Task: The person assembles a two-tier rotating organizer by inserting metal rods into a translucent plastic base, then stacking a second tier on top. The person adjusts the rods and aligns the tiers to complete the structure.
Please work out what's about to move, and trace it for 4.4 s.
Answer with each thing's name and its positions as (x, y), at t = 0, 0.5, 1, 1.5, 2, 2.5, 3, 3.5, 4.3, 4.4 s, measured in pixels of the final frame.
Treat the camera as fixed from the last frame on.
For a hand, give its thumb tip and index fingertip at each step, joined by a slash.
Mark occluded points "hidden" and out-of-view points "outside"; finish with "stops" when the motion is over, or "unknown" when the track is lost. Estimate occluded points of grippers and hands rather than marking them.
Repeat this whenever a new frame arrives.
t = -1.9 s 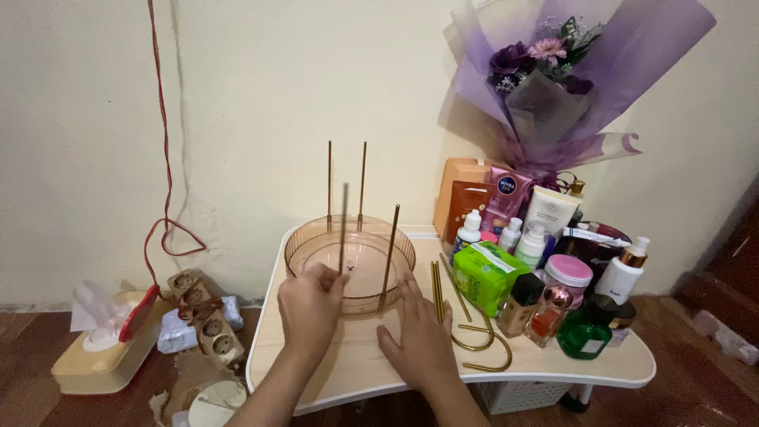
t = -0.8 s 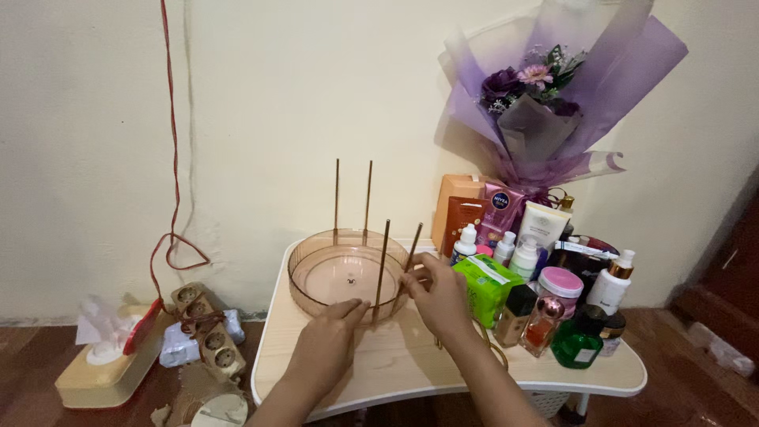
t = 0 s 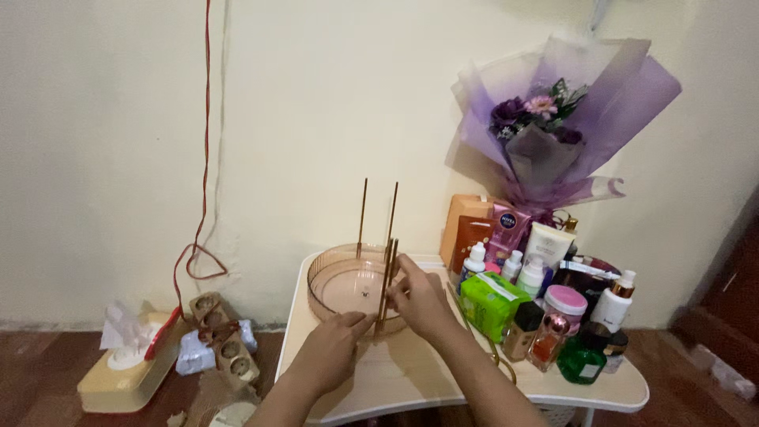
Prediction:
left hand: (350, 348)/(370, 317) (344, 344)/(364, 316) (350, 347)/(365, 317) (352, 346)/(367, 315) (350, 349)/(364, 317) (351, 354)/(366, 314) (370, 346)/(355, 292) (369, 344)/(353, 296) (368, 342)/(341, 297) (369, 340)/(341, 296)
right hand: (390, 288)/(394, 270) (384, 284)/(380, 262) (384, 284)/(384, 269) (386, 282)/(383, 264) (387, 284)/(386, 259) (386, 279)/(388, 260) (461, 308)/(466, 307) (454, 318)/(458, 319) (436, 317)/(460, 307) (440, 306)/(453, 319)

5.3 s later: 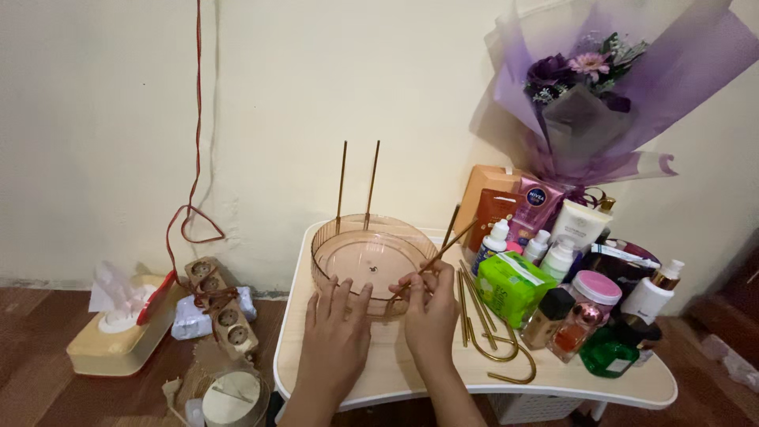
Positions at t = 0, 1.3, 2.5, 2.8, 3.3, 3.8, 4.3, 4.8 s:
straight gold metal rod: (436, 257) (424, 259) (403, 248) (394, 250) (400, 253) stops
right hand: (415, 276)/(419, 266) (412, 277)/(413, 263) (389, 276)/(402, 281) (384, 277)/(381, 264) (383, 277)/(385, 283) (387, 287)/(387, 287) (391, 290)/(386, 288) (391, 292)/(384, 281)

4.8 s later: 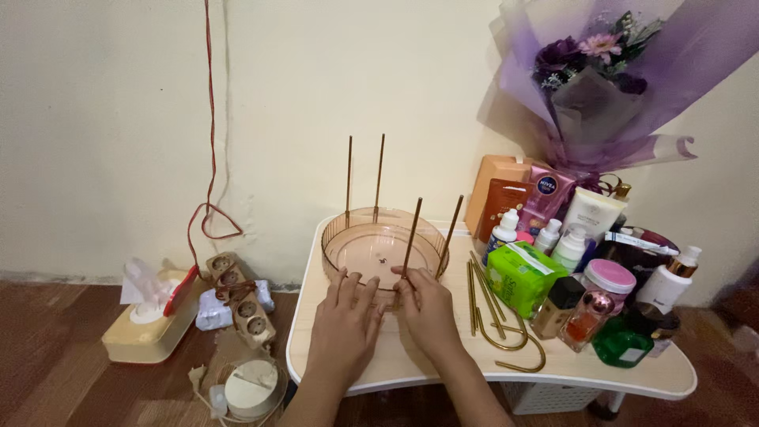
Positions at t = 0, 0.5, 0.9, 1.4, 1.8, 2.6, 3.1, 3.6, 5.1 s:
right hand: (402, 282)/(395, 271) (403, 281)/(403, 283) (405, 283)/(405, 266) (411, 285)/(406, 280) stops

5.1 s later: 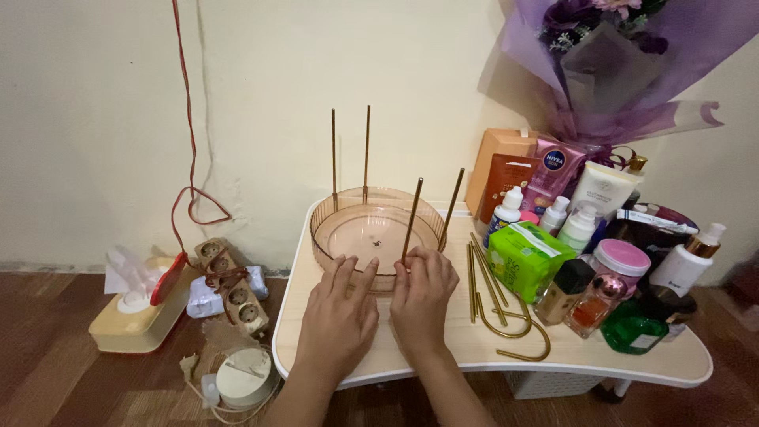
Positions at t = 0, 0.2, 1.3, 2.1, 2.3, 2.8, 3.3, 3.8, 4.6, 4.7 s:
straight gold metal rod: (409, 227) (408, 228) (397, 225) (372, 240) stops
left hand: (373, 305)/(372, 258) (373, 306)/(375, 260) (373, 306)/(372, 259) (365, 302)/(354, 257) (357, 305)/(353, 255) (357, 289)/(348, 264) (374, 249)/(358, 256) (367, 252)/(359, 253) (372, 252)/(362, 260) (372, 253)/(362, 258)
right hand: (398, 266)/(401, 267) (399, 265)/(405, 267) (400, 266)/(398, 266) (451, 291)/(456, 261) (446, 305)/(448, 261) (437, 308)/(430, 267) (428, 311)/(431, 265) (425, 312)/(429, 266) stops

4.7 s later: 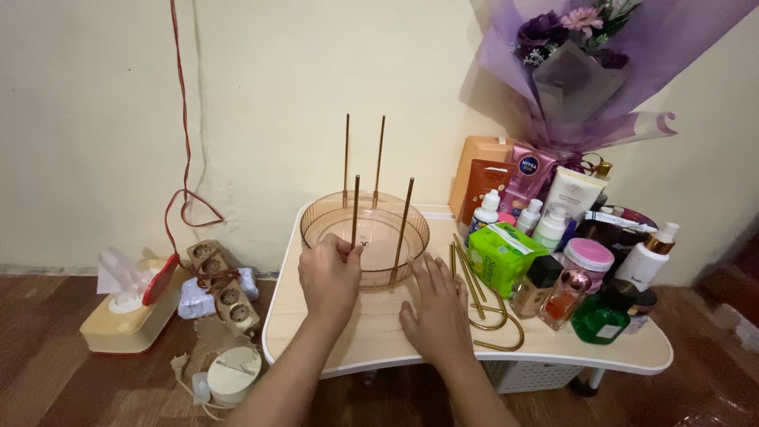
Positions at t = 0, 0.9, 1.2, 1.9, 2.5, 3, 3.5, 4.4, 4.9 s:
translucent pink round tray with upright gold rods: (364, 237) (364, 237) (364, 237) (364, 237) (362, 243) (349, 233) (327, 206) (325, 227) (327, 228)
straight gold metal rod: (355, 225) (350, 223) (351, 224) (356, 226) (346, 203) (320, 142) (335, 116) (375, 148) (384, 146)
left hand: (359, 247)/(350, 252) (362, 253)/(350, 244) (362, 245)/(350, 252) (364, 250)/(354, 257) (357, 236)/(351, 237) (338, 244)/(312, 197) (371, 257)/(301, 159) (325, 280)/(324, 160) (337, 297)/(319, 158)
right hand: (406, 306)/(415, 258) (406, 304)/(415, 261) (406, 304)/(415, 263) (405, 305)/(414, 265) (392, 270)/(394, 267) (383, 213)/(382, 224) (380, 210)/(369, 216) (377, 240)/(361, 242) (357, 235)/(354, 235)

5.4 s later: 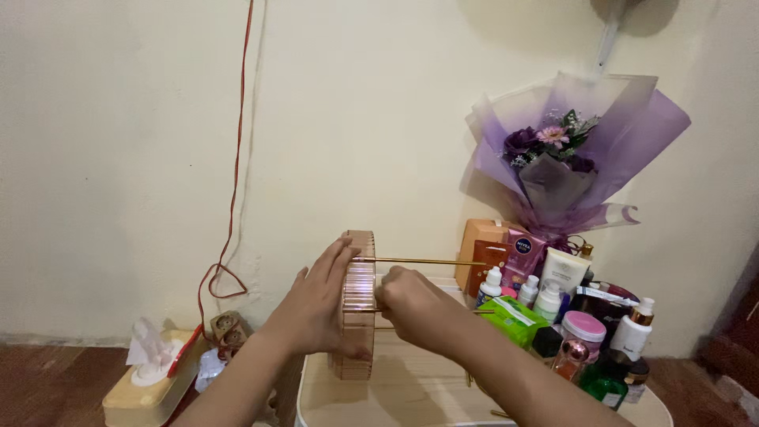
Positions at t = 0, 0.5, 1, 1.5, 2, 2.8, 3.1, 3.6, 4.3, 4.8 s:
translucent pink round tray with upright gold rods: (357, 305) (358, 306) (360, 305) (359, 304) (359, 299) (382, 326) (377, 328) (373, 332) (368, 333) (360, 337)
straight gold metal rod: (419, 261) (419, 262) (420, 261) (419, 256) (419, 251) (338, 261) (319, 274) (317, 271) (311, 268) (323, 266)
left hand: (366, 361)/(349, 243) (369, 360)/(353, 243) (372, 361)/(354, 244) (374, 349)/(351, 237) (373, 345)/(352, 243) (353, 365)/(359, 292) (347, 370)/(357, 336) (342, 377)/(341, 340) (374, 394)/(372, 303) (343, 383)/(353, 325)
right hand: (383, 310)/(383, 308) (387, 314)/(387, 308) (398, 317)/(401, 314) (439, 316)/(448, 309) (354, 354)/(369, 335) (396, 370)/(378, 353) (394, 374)/(372, 354) (396, 378)/(388, 345) (398, 371)/(393, 335) (458, 337)/(458, 294)

